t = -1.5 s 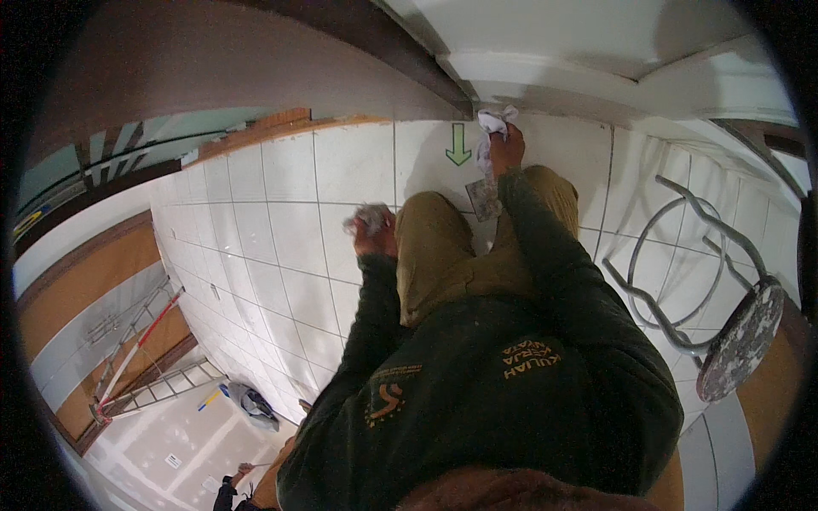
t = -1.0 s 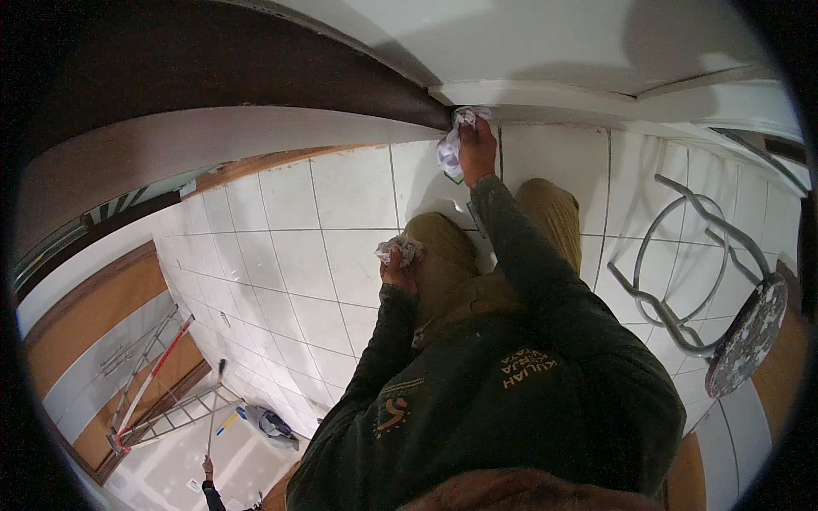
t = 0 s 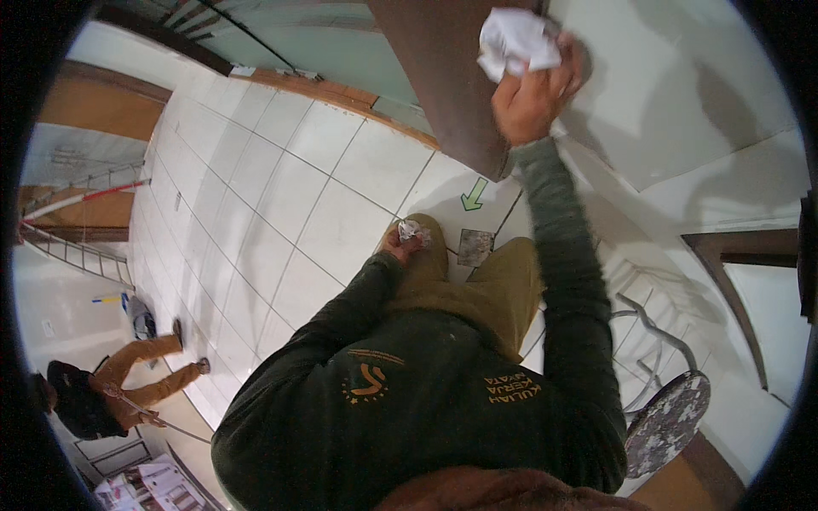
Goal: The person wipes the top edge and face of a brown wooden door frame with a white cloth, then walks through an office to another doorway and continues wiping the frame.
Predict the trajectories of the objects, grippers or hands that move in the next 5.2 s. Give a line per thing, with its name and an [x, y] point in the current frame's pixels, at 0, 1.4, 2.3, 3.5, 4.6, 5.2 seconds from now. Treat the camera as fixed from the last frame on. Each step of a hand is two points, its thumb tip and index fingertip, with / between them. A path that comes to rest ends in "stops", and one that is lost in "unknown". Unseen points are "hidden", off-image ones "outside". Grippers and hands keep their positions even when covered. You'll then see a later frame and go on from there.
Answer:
white cloth: [516, 42] [511, 264] [511, 265] [514, 260] [449, 107] [456, 157]
small crumpled stained rag: [413, 231] [467, 106] [478, 149] [486, 213] [418, 203] [420, 206]
left hand: [419, 236]/[418, 224] [473, 101]/[465, 99] [474, 137]/[467, 144] [477, 200]/[474, 203] [421, 202]/[420, 198] [423, 204]/[419, 202]
right hand: [519, 71]/[523, 49] [522, 273]/[519, 261] [525, 270]/[521, 259] [523, 261]/[521, 255] [472, 122]/[450, 105] [462, 167]/[449, 158]

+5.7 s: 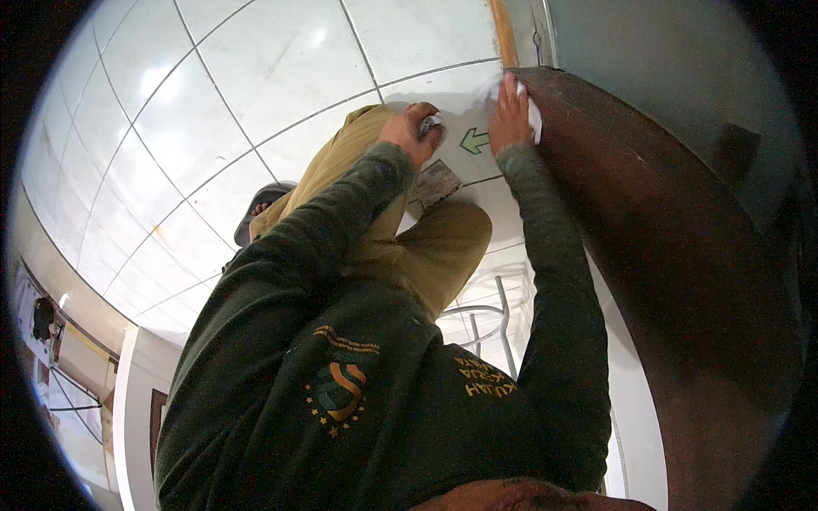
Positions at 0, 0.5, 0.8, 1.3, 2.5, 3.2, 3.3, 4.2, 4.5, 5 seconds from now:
white cloth: [516, 100] [530, 161] [553, 124] [632, 111] [545, 65] [612, 98] [566, 74] [647, 110] hidden [791, 307]
small crumpled stained rag: [429, 125] [435, 121] [440, 120] [441, 122] [443, 126] [439, 122] [440, 122] [441, 117] [449, 123] [445, 126]
left hand: [438, 130]/[433, 114] [441, 129]/[436, 114] [448, 127]/[441, 110] [449, 127]/[444, 111] [447, 130]/[444, 115] [446, 128]/[442, 112] [445, 129]/[442, 114] [443, 124]/[441, 112] [451, 128]/[450, 112] [447, 131]/[447, 114]
right hand: [505, 111]/[500, 87] [531, 193]/[530, 169] [563, 170]/[567, 143] [610, 131]/[617, 130] [533, 77]/[540, 77] [594, 131]/[602, 136] [554, 100]/[564, 102] [614, 128]/[628, 127] unknown

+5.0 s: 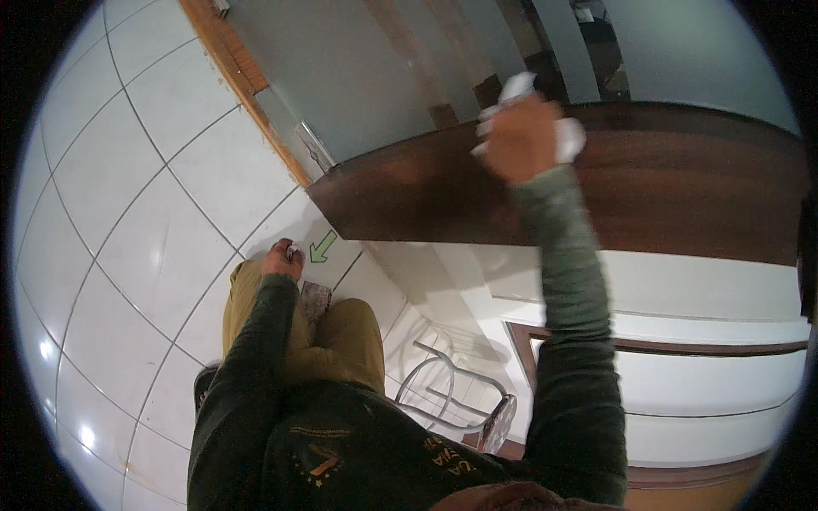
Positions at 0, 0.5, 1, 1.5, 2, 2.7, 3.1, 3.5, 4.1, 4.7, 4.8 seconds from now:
white cloth: [527, 109] [475, 130] [784, 139] [395, 275] [368, 371] [392, 367] [384, 310] [338, 231] [475, 246] [332, 321] [334, 331]
small crumpled stained rag: [293, 252] [290, 250] [304, 249] [288, 247] [281, 261] [295, 281] [267, 270] [278, 282] [277, 279] [270, 278] [269, 279]
left hand: [296, 253]/[289, 243] [295, 250]/[288, 241] [308, 250]/[302, 243] [295, 247]/[291, 240] [284, 268]/[275, 253] [299, 284]/[288, 267] [271, 273]/[260, 259] [279, 282]/[270, 270] [279, 279]/[269, 267] [272, 282]/[262, 269] [272, 281]/[262, 269]
right hand: [491, 143]/[502, 129] [480, 153]/[489, 142] unknown

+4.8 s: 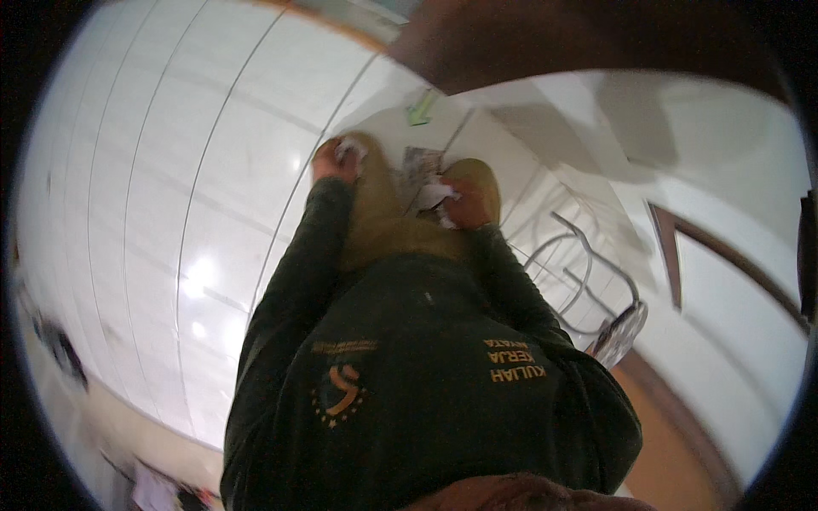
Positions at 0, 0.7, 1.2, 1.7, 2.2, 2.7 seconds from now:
white cloth: [436, 197] [462, 203] [589, 320] [618, 343] [611, 340] [605, 351]
small crumpled stained rag: [350, 151] [346, 146] [324, 124] [311, 126] [364, 133] [373, 211]
left hand: [352, 152]/[343, 143] [348, 143]/[341, 133] [337, 123]/[333, 115] [320, 125]/[322, 116] [351, 111]/[363, 110] [378, 184]/[377, 192]
right hand: [451, 194]/[451, 178] [468, 212]/[474, 200] [589, 335]/[606, 326] [622, 358]/[628, 352] [620, 350]/[627, 342] [615, 354]/[619, 350]

